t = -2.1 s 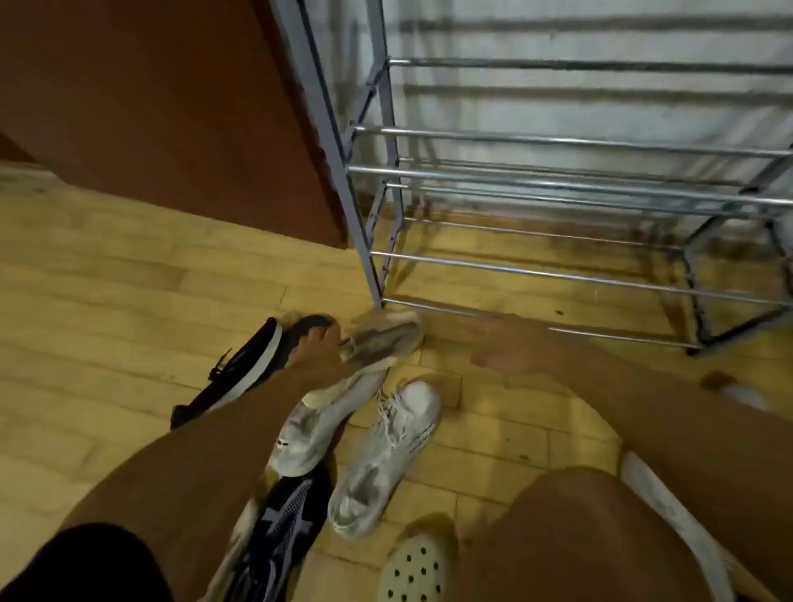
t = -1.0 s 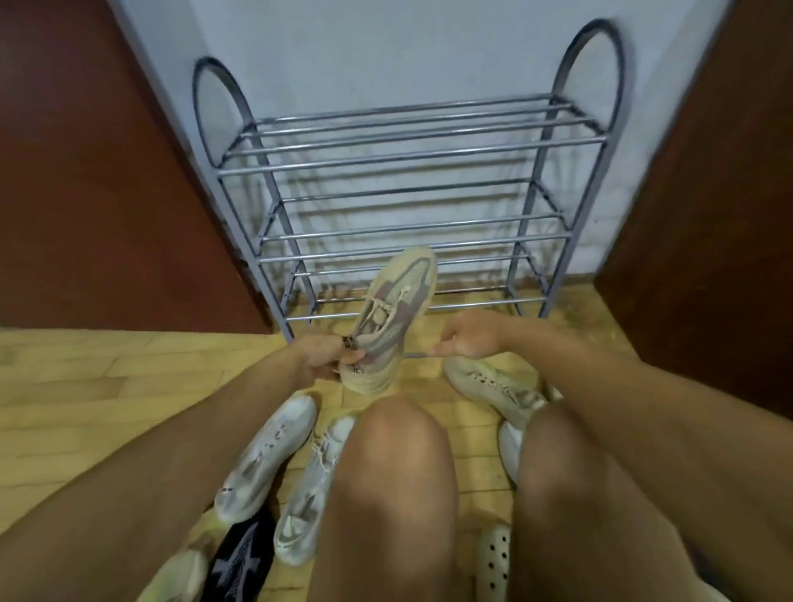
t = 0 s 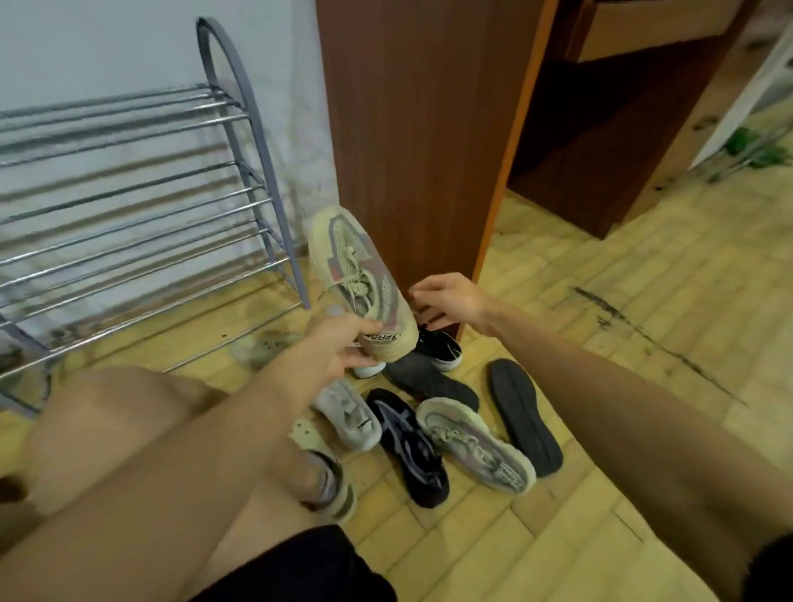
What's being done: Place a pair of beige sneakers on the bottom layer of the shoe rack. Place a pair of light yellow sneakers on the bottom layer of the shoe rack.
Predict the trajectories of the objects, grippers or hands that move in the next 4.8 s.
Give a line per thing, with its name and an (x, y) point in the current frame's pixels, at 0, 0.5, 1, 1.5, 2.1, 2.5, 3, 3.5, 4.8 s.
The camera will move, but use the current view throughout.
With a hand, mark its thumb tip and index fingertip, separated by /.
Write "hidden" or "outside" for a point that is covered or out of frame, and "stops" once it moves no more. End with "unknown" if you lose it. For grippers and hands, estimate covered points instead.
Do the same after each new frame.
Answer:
beige sneaker with mauve panels: (362, 285) (400, 370) (397, 383) (381, 369) (274, 331) (241, 297) stops
beige sneaker with mauve panels: (476, 446) (476, 446) (469, 442) (459, 393) (339, 336) (285, 297) (269, 284) stops
light yellow sneaker with lime stripe: (264, 349) (264, 349) (264, 349) (264, 349) (264, 349) (264, 349) (264, 349) (264, 349) (243, 302)
left hand: (388, 331)/(374, 323) (399, 416)/(391, 404) (400, 418)/(382, 407) (389, 398)/(369, 395) (289, 342)/(276, 345) (252, 308)/(244, 317) (240, 303)/(230, 308) (248, 321)/(248, 323) (250, 299)/(241, 316)
right hand: (415, 294)/(408, 294) (477, 451)/(493, 413) (509, 480)/(508, 451) (486, 420)/(496, 411) (363, 349)/(376, 350) (296, 308)/(312, 317) (279, 296)/(286, 300) (297, 312)/(305, 314) (268, 310)/(275, 315)

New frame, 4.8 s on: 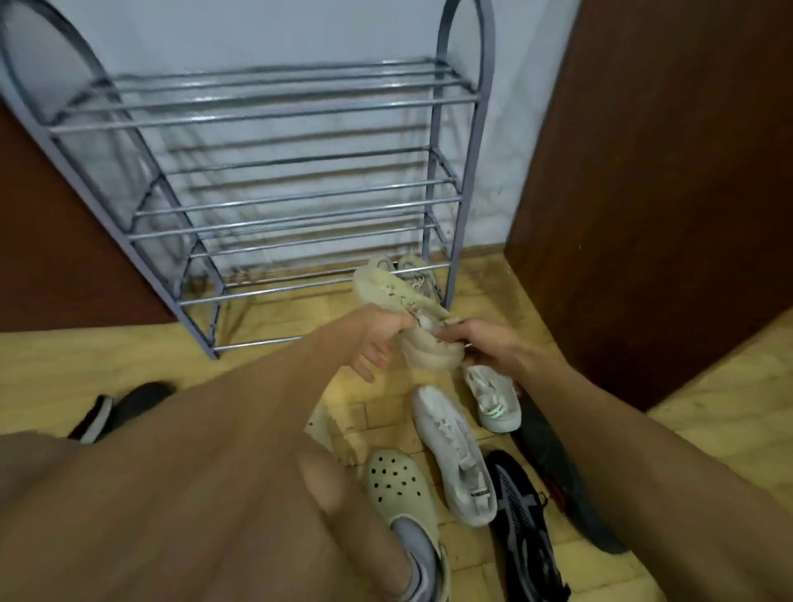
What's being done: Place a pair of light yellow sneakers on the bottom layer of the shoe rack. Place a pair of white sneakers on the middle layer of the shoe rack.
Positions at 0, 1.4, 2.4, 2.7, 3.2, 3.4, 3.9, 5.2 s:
light yellow sneaker with lime stripe: (406, 317) (9, 482) (93, 539) (83, 458) (263, 375) (283, 347) (295, 302) (284, 304)
light yellow sneaker with lime stripe: hidden outside outside outside (183, 391) (223, 351) (250, 303) (249, 309)
left hand: (417, 319)/(398, 330) outside outside outside (195, 406)/(188, 415) (232, 375)/(218, 374) (246, 319)/(242, 319) (172, 410)/(179, 410)
right hand: (430, 336)/(432, 341) (45, 543)/(51, 527) (124, 592)/(144, 563) (121, 503)/(137, 486) (278, 399)/(294, 393) (295, 372)/(308, 367) (311, 317)/(315, 325) (247, 373)/(252, 378)

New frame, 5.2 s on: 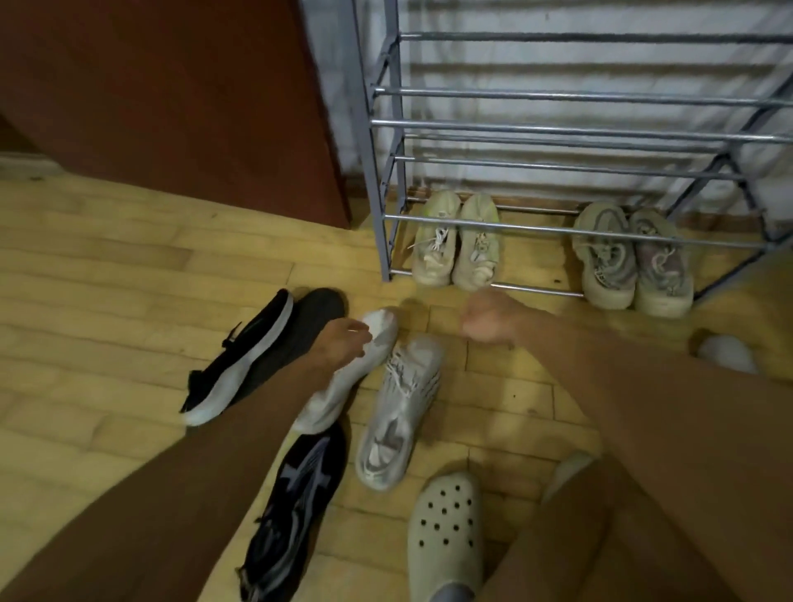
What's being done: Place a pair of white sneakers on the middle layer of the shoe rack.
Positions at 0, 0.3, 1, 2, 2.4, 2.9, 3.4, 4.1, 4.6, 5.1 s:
white knit sneaker with green heel tab: (400, 412) (400, 412) (410, 407) (399, 251) outside outside outside (682, 397) (692, 407) (757, 377)
white knit sneaker with green heel tab: (727, 355) (727, 355) (727, 355) (727, 355) (727, 355) (727, 355) (727, 355) (735, 409) (749, 430) outside
left hand: (365, 337)/(366, 336) (385, 434)/(375, 425) (396, 436)/(382, 431) (384, 364)/(382, 340) (618, 160)/(624, 126) outside outside (704, 461)/(696, 450) (721, 476)/(687, 455) outside/(769, 448)
right hand: (461, 325)/(462, 332) (416, 411)/(416, 406) (451, 401)/(453, 405) (408, 343)/(416, 314) (668, 173)/(622, 126) outside outside (733, 450)/outside (754, 478)/(785, 480) outside

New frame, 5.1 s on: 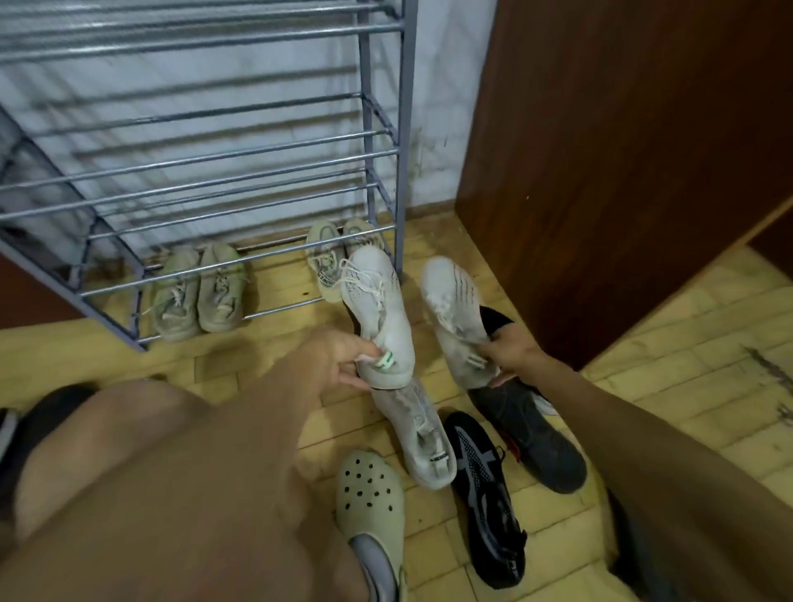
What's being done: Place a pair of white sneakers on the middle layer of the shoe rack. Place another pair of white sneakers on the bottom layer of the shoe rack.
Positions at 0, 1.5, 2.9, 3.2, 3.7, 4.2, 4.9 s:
white knit sneaker with green heel tab: (378, 317) (315, 204) stops
white knit sneaker with green heel tab: (458, 320) (358, 198) stops
white sneaker with black lettering: (416, 432) (416, 432) (410, 416) (411, 418) (372, 259) outside outside
left hand: (388, 359)/(380, 359) (315, 210)/(306, 222) (419, 450)/(415, 450) (408, 427)/(401, 435) (384, 316)/(369, 300) outside outside
right hand: (472, 351)/(483, 357) (378, 206)/(374, 215) (420, 449)/(435, 449) (427, 461)/(441, 433) (393, 336)/(394, 299) outside outside

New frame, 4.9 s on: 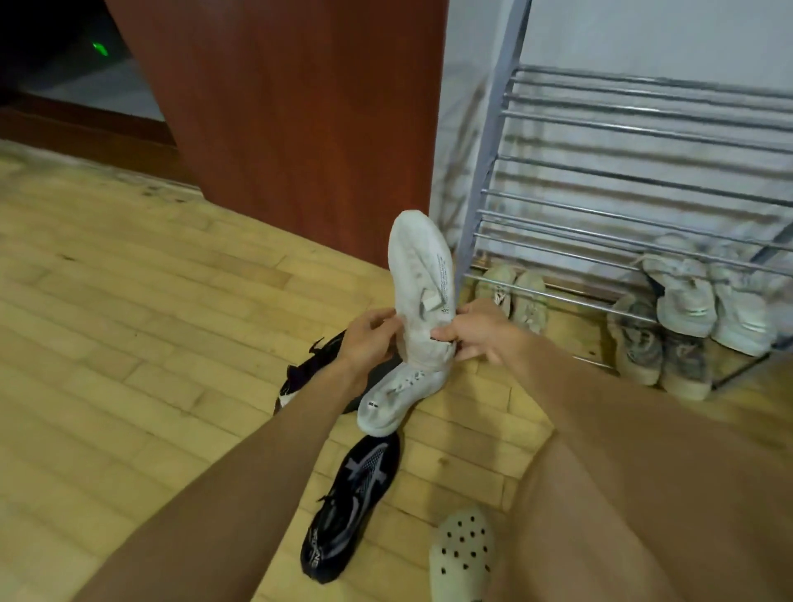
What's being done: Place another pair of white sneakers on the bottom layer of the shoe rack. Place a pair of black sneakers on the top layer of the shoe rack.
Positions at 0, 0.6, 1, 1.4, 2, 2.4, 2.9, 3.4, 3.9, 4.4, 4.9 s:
white sneaker with black lettering: (423, 289) (447, 369) (470, 383) (474, 386) (487, 372) (537, 335) (585, 279) (568, 259) stops
white sneaker with black lettering: (399, 396) (399, 396) (397, 392) (400, 395) (415, 383) (465, 326) (527, 260) (520, 251) stops
left hand: (401, 317)/(403, 315) (387, 407)/(378, 403) (384, 406)/(360, 395) (388, 411)/(376, 418) (422, 419)/(419, 424) (465, 364)/(455, 362) (530, 284)/(520, 284) (520, 262)/(508, 265) (510, 269)/(502, 272) (386, 396)/(388, 398) (346, 530)/(314, 514)
right hand: (428, 339)/(441, 322) (458, 396)/(467, 392) (473, 408)/(480, 403) (480, 414)/(489, 411) (498, 408)/(507, 400) (536, 371)/(544, 362) (589, 304)/(592, 304) (569, 274)/(572, 279) (571, 297)/(572, 301) (437, 397)/(443, 406) (416, 475)/(413, 469)

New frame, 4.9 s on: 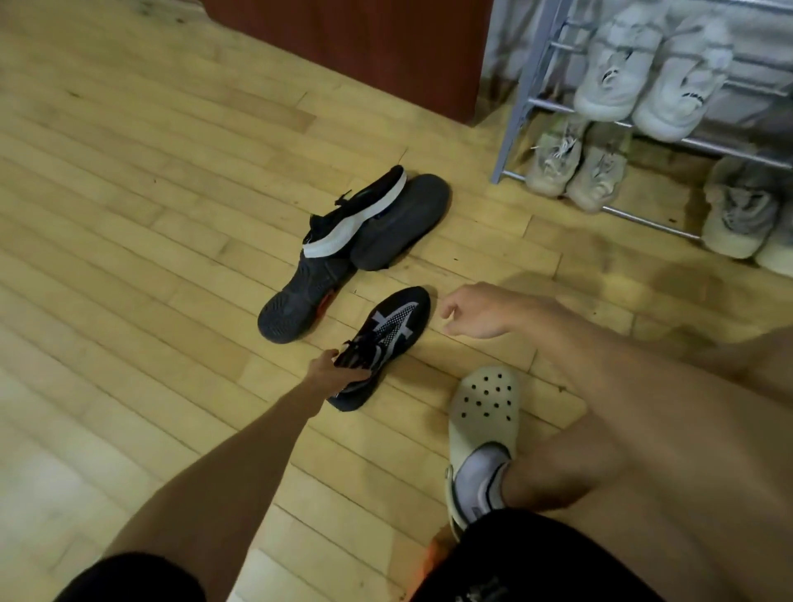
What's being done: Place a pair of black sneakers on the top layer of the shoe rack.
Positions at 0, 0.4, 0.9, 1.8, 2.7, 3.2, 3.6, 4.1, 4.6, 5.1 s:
black sneaker with gray stripes: (379, 346) (384, 348) (410, 217) outside outside outside outside outside outside outside
left hand: (369, 374)/(340, 359) (366, 389)/(353, 379) (408, 286)/(404, 281) outside outside outside outside outside outside outside
right hand: (444, 325)/(442, 322) (449, 317)/(446, 314) (417, 255)/(436, 256) outside outside outside outside outside outside outside

